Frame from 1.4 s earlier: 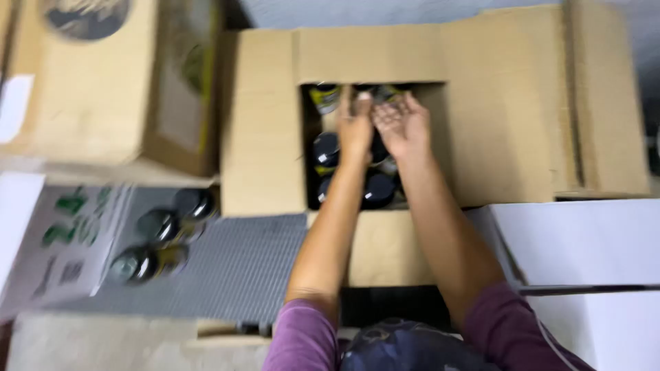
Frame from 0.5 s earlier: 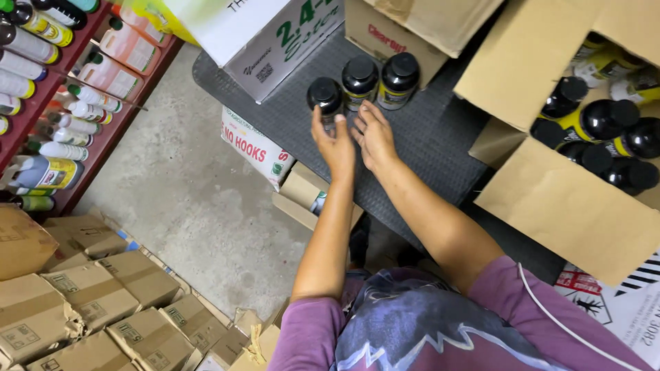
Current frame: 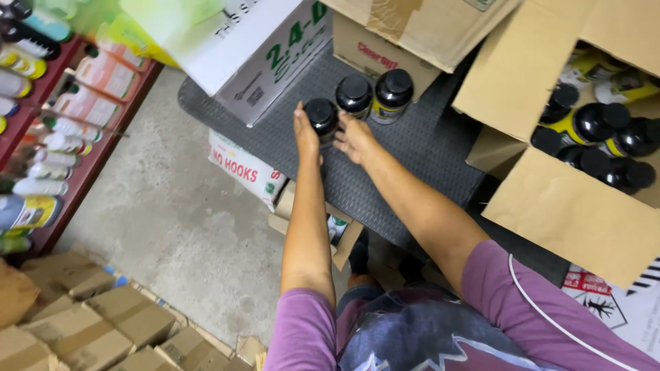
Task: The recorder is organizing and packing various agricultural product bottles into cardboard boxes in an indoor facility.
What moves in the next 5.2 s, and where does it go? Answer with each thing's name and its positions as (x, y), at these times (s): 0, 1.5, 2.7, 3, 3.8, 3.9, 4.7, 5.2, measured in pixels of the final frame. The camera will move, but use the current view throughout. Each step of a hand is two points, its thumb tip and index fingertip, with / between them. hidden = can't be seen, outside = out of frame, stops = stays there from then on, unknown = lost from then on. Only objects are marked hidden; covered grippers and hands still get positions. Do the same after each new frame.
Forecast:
black bottle with yellow label: (322, 120) outside outside (586, 38) hidden hidden (616, 75) (616, 75)
black bottle with yellow label: (354, 98) (354, 98) (354, 98) (354, 98) (354, 98) (354, 98) (354, 98) (372, 119)
plain brown cardboard box: (577, 129) (577, 129) (599, 93) (598, 89) (612, 125) stops
left hand: (297, 110)/(300, 102) outside outside outside (612, 7)/outside (614, 18)/outside (382, 138)/(369, 123) (385, 140)/(350, 97)
right hand: (343, 111)/(341, 113) outside (634, 53)/outside (555, 55)/(612, 23) (527, 65)/(569, 37) (553, 52)/(587, 28) (391, 156)/(403, 125) (380, 153)/(388, 121)

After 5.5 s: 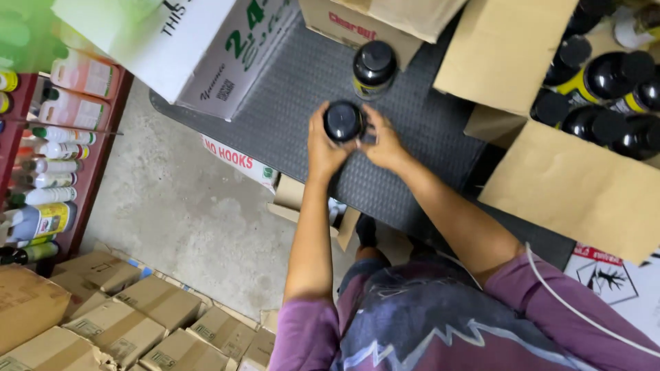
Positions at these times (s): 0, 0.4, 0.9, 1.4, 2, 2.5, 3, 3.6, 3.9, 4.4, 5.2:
black bottle with yellow label: (343, 124) (367, 163) outside outside outside outside outside outside outside stops
black bottle with yellow label: (373, 69) (373, 69) (373, 69) (373, 69) (373, 69) (373, 69) (373, 69) (373, 69) (373, 69) (373, 69) (401, 98)
plain brown cardboard box: (577, 103) (577, 103) (577, 103) (577, 103) (650, 41) (646, 99) stops
left hand: (359, 143)/(327, 104) (382, 186)/(350, 142) (639, 146)/outside outside outside outside outside outside (576, 25)/outside (416, 124)/(415, 108) (384, 88)/(376, 77)
right hand: (360, 144)/(365, 107) (375, 178)/(373, 140) (612, 143)/outside outside outside outside (558, 22)/outside (592, 3)/outside (610, 31)/outside (442, 142)/(476, 93) (390, 124)/(421, 86)

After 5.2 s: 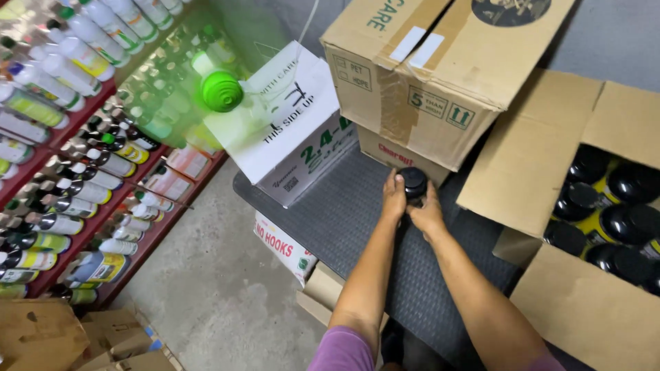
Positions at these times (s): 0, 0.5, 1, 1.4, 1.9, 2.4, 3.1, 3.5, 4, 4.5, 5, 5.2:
black bottle with yellow label: (414, 185) (400, 217) (465, 196) outside outside outside (647, 140) (624, 144) (602, 166) outside stops
plain brown cardboard box: (583, 211) (583, 211) (583, 211) (583, 211) (583, 211) (641, 179) (648, 165) outside (614, 187) (614, 187) (621, 199) (619, 190)
left hand: (400, 176)/(395, 169) (374, 210)/(377, 204) (438, 218)/(424, 188) (646, 186)/(624, 151) (618, 143)/(597, 136) (658, 97)/outside outside outside (614, 141)/(611, 132) (494, 218)/(488, 200) (474, 191)/(468, 181) (469, 192)/(467, 183)
right hand: (403, 204)/(430, 179) (409, 241)/(422, 203) (467, 244)/(482, 191) (624, 216)/outside outside (638, 162)/outside (618, 151)/outside (584, 173)/(630, 136) (572, 181)/(635, 169) (521, 308)/(523, 291) (565, 297)/(614, 265) (562, 235)/(590, 209)

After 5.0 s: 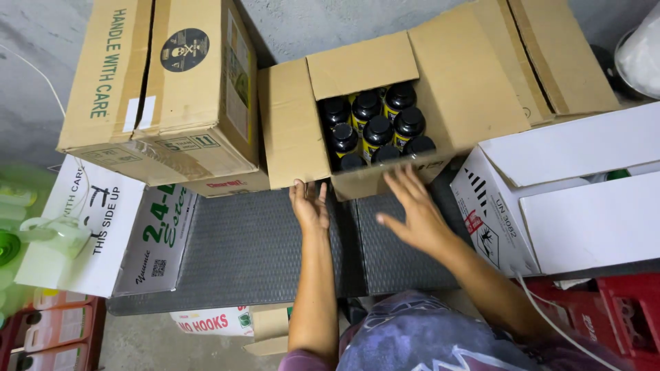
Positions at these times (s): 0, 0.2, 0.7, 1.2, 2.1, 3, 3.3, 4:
plain brown cardboard box: (373, 126) (378, 118) (375, 108) (400, 97) (382, 96) (387, 90) (385, 90) (428, 96)
white cardboard box: (562, 196) (562, 196) (562, 196) (562, 196) (562, 196) (562, 196) (562, 196) (596, 192)
left hand: (296, 181)/(295, 174) (296, 183)/(298, 176) (303, 167)/(302, 161) (378, 170)/(360, 140) (384, 172)/(365, 141) (379, 157)/(369, 128) (366, 150)/(365, 123) (534, 208)/(523, 189)
right hand: (380, 219)/(389, 175) (367, 172)/(370, 143) (367, 181)/(371, 147) (380, 180)/(383, 157) (385, 155)/(395, 129) (376, 154)/(391, 129) (392, 213)/(410, 180) (609, 197)/(627, 163)

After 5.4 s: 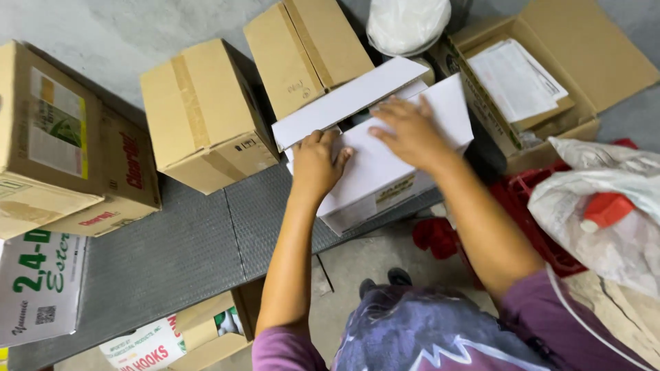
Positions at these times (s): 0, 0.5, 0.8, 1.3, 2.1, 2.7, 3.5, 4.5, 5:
dark brown bottle with white cap: hidden hidden hidden hidden (348, 185) (347, 182) (344, 175) (216, 232) (201, 266)
left hand: (351, 150)/(337, 134) (397, 243)/(389, 226) (396, 180)/(387, 172) (341, 163)/(340, 162) (359, 225)/(309, 204) (363, 224)/(314, 203) (343, 212)/(305, 192) (257, 263)/(197, 239) (243, 274)/(206, 264)
right hand: (373, 134)/(375, 113) (406, 212)/(409, 200) (396, 161)/(386, 137) (396, 178)/(403, 158) (466, 158)/(486, 105) (355, 186)/(354, 171) (342, 179)/(338, 160) (189, 224)/(191, 203) (168, 267)/(172, 244)

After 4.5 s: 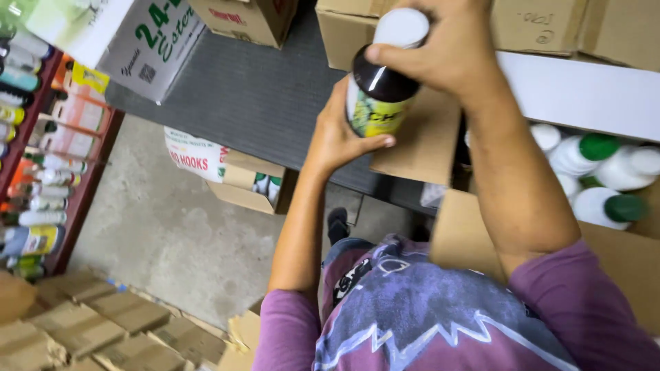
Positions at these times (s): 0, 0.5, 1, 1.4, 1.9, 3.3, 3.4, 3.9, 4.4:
dark brown bottle with white cap: (384, 80) (322, 103) (379, 98) (363, 99) (349, 94) (320, 58) (319, 57) (318, 51) (331, 23)
left hand: (393, 140)/(357, 73) (347, 138)/(322, 104) (393, 137)/(368, 90) (373, 130)/(341, 85) (361, 134)/(328, 82) (332, 89)/(317, 56) (332, 87)/(316, 54) (331, 84)/(313, 52) (374, 64)/(346, 31)
right hand: (376, 51)/(395, 28) (304, 82)/(320, 62) (377, 80)/(395, 50) (357, 91)/(374, 52) (341, 82)/(356, 44) (312, 56)/(321, 34) (311, 55)/(319, 34) (310, 52)/(318, 21) (365, 60)/(384, 21)

